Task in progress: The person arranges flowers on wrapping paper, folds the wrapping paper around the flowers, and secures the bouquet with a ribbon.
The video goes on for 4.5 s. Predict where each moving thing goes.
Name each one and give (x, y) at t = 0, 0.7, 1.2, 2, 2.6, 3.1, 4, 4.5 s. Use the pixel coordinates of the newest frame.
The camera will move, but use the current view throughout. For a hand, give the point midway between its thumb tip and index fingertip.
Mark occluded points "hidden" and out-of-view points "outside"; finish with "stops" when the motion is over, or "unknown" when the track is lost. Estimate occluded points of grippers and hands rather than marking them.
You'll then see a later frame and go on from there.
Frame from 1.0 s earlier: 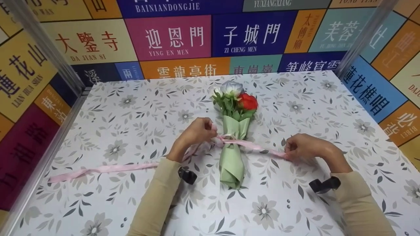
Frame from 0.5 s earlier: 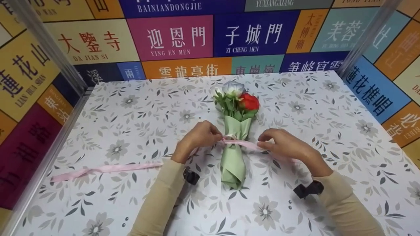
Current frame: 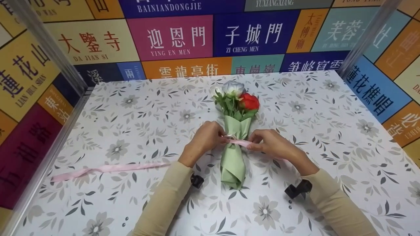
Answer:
left hand: (231, 138) (232, 128) (232, 129) (233, 131) (232, 130) (230, 130) (223, 138) (219, 139)
right hand: (252, 143) (237, 127) (236, 132) (239, 133) (237, 130) (235, 132) (264, 135) (263, 136)

